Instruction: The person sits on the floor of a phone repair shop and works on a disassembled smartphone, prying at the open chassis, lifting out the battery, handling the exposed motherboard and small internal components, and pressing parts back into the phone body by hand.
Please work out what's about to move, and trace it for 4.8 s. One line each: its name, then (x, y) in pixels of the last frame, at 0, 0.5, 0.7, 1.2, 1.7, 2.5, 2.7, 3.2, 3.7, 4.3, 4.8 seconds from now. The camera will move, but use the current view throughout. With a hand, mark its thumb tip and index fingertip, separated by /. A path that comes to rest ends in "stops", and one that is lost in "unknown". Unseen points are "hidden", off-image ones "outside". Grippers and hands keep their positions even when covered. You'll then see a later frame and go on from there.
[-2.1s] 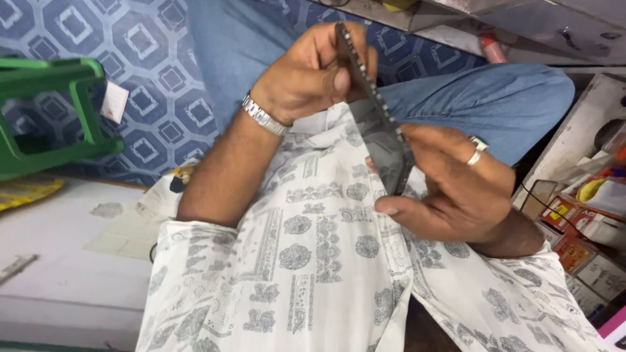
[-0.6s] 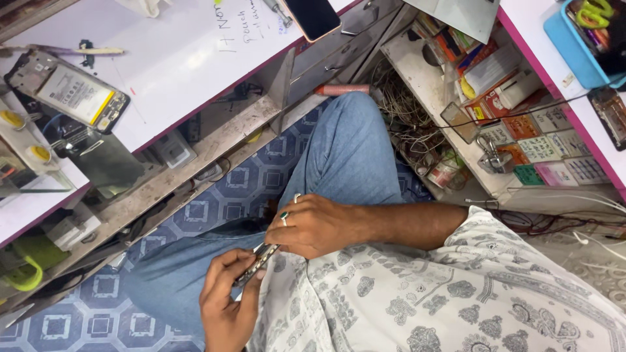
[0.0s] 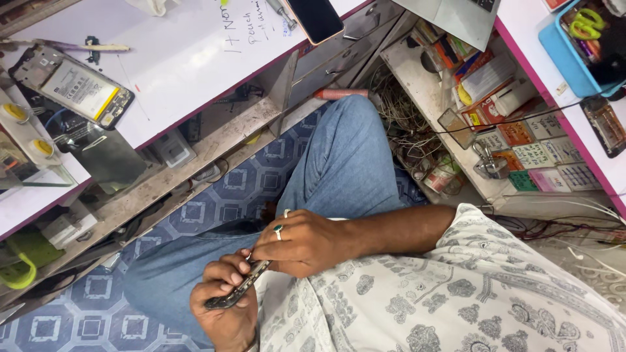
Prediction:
open smartphone chassis with battery: (241, 284) (243, 287) (264, 286) (275, 298) (259, 313) (259, 329) (261, 329) (245, 290) (248, 284) stops
small phone motherboard: hidden hidden (256, 306) (276, 323) outside outside outside hidden hidden hidden hidden
left hand: (249, 299)/(230, 292) (261, 289)/(228, 291) (287, 289)/(250, 288) (283, 321)/(254, 299) (285, 336)/(270, 339) outside outside (254, 300)/(242, 292) (249, 291)/(242, 282) stops
right hand: (269, 264)/(256, 257) (271, 263)/(252, 252) (278, 252)/(250, 248) (269, 274)/(252, 268) (243, 297)/(230, 281) (250, 307)/(234, 294) (249, 307)/(234, 294) (268, 285)/(255, 280) (263, 275)/(256, 275) stops

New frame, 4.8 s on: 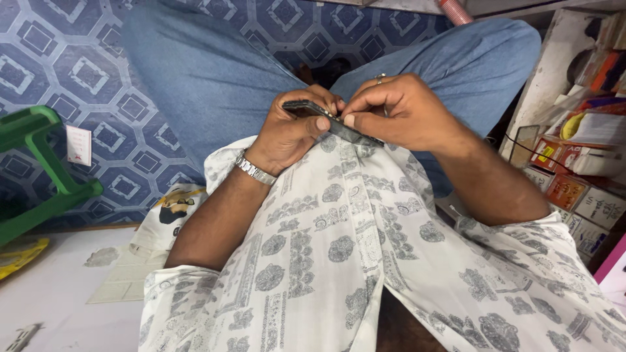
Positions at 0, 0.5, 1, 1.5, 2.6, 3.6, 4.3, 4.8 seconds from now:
open smartphone chassis with battery: (334, 123) (340, 122) (347, 125) (343, 126) (370, 43) (368, 42) (370, 47) (372, 47)
left hand: (326, 125)/(325, 112) (328, 122)/(328, 114) (323, 119)/(324, 109) (320, 119)/(320, 108) (370, 9)/outside (363, 9)/(362, 0) (366, 15)/(363, 4) (368, 16)/(365, 5)
right hand: (351, 121)/(345, 120) (360, 119)/(354, 115) (357, 119)/(349, 117) (353, 120)/(345, 120) (381, 22)/(374, 22) (381, 21)/(373, 19) (382, 26)/(375, 26) (383, 26)/(376, 26)

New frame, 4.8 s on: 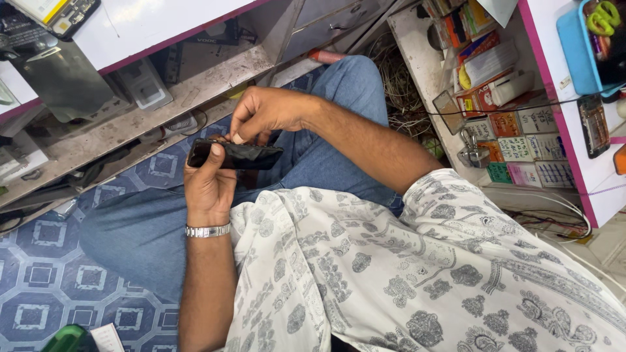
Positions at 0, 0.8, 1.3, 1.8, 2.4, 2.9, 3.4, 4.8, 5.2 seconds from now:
open smartphone chassis with battery: (236, 155) (234, 179) (205, 255) (192, 214) (230, 254) (251, 244) (283, 241) (203, 210) (202, 210)
small phone motherboard: hidden hidden (172, 279) (158, 213) (202, 235) (227, 223) (257, 217) (177, 168) (181, 168)
left hand: (217, 141)/(213, 135) (228, 193)/(218, 181) (216, 302)/(152, 197) (142, 218)/(156, 177) (192, 234)/(214, 210) (207, 223)/(234, 206) (241, 225)/(259, 210) (147, 176)/(208, 158) (157, 181)/(208, 160)
right hand: (231, 141)/(228, 143) (257, 190)/(243, 170) (247, 228)/(212, 229) (227, 230)/(198, 199) (240, 259)/(217, 232) (263, 243)/(257, 230) (298, 238)/(294, 220) (224, 184)/(213, 172) (229, 187)/(204, 182)

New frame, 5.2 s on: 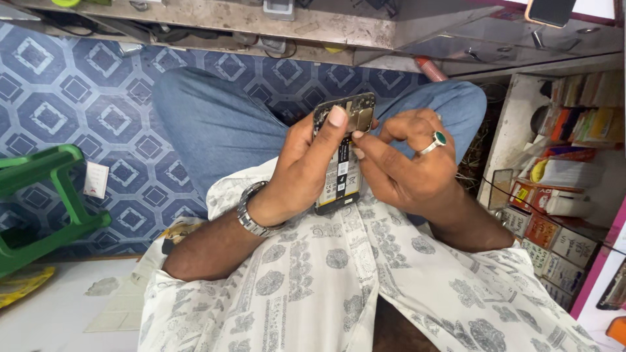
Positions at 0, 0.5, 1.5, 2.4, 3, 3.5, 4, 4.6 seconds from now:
open smartphone chassis with battery: (342, 154) (342, 155) (342, 146) (339, 135) (340, 134) (340, 129) stops
small phone motherboard: (351, 115) (352, 116) (353, 107) (342, 91) (341, 93) stops
left hand: (335, 115)/(367, 121) (337, 105)/(367, 125) (337, 107)/(369, 112) (310, 77)/(367, 93) (285, 77)/(367, 95) (285, 76)/(364, 95) stops
right hand: (364, 149)/(360, 137) (360, 155)/(374, 135) (347, 150)/(361, 124) (359, 196)/(393, 196) (449, 294)/(480, 272) (459, 281)/(491, 295) (477, 274)/(500, 276) (486, 284)/(497, 284)

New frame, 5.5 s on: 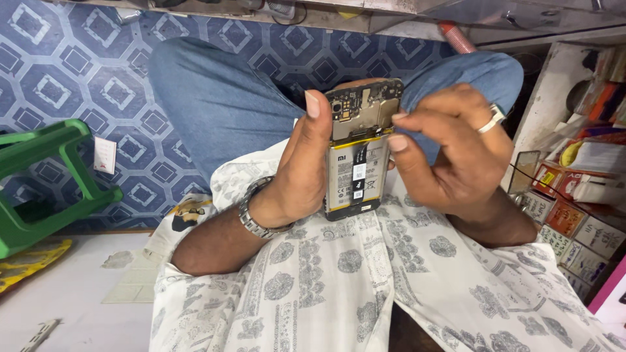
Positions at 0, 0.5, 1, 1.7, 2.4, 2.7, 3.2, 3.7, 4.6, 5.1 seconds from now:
open smartphone chassis with battery: (360, 150) (365, 160) (363, 167) (364, 170) (353, 173) (345, 157) (331, 160) (356, 163) outside hidden
small phone motherboard: (364, 110) (373, 123) (371, 131) (373, 137) (370, 138) (362, 115) (356, 95) (400, 103) (497, 117) (495, 139)
left hand: (305, 97)/(385, 105) (319, 110)/(395, 102) (317, 119)/(394, 108) (323, 133)/(391, 111) (342, 126)/(390, 116) (320, 105)/(371, 115) (357, 158)/(365, 123) (380, 155)/(367, 108) outside (472, 65)/(483, 35)
right hand: (395, 131)/(407, 115) (406, 123)/(415, 100) (408, 129)/(412, 119) (407, 130)/(418, 120) (384, 136)/(395, 115) (389, 114)/(395, 100) (391, 92)/(392, 84) (436, 99)/(431, 89) (524, 114)/(517, 109) (530, 144)/(524, 130)

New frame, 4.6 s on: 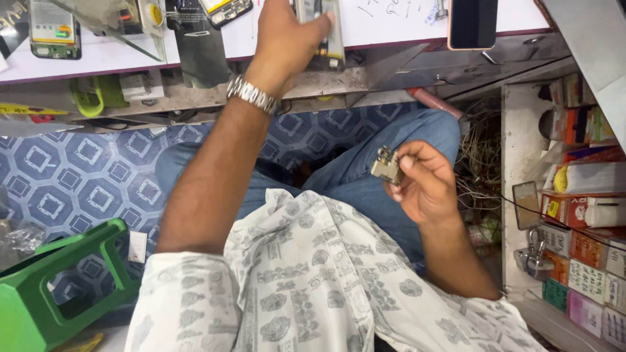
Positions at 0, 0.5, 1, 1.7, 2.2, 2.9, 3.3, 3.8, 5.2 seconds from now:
small phone motherboard: (388, 166) (370, 187) (253, 264) (246, 259) (243, 264) (243, 254) (244, 252) (255, 253) (254, 241)
left hand: (336, 11)/outside (307, 136)/(312, 114) (224, 287)/(205, 278) (214, 267)/(196, 257) (214, 268)/(202, 257) (224, 247)/(212, 239) (227, 247)/(216, 242) (232, 246)/(221, 248) (242, 242)/(229, 237)
right hand: (410, 159)/(402, 156) (399, 186)/(391, 176) (287, 268)/(281, 229) (296, 269)/(260, 243) (281, 273)/(248, 237) (276, 292)/(258, 262) (267, 285)/(260, 259) (273, 276)/(263, 257) (271, 261)/(262, 242)

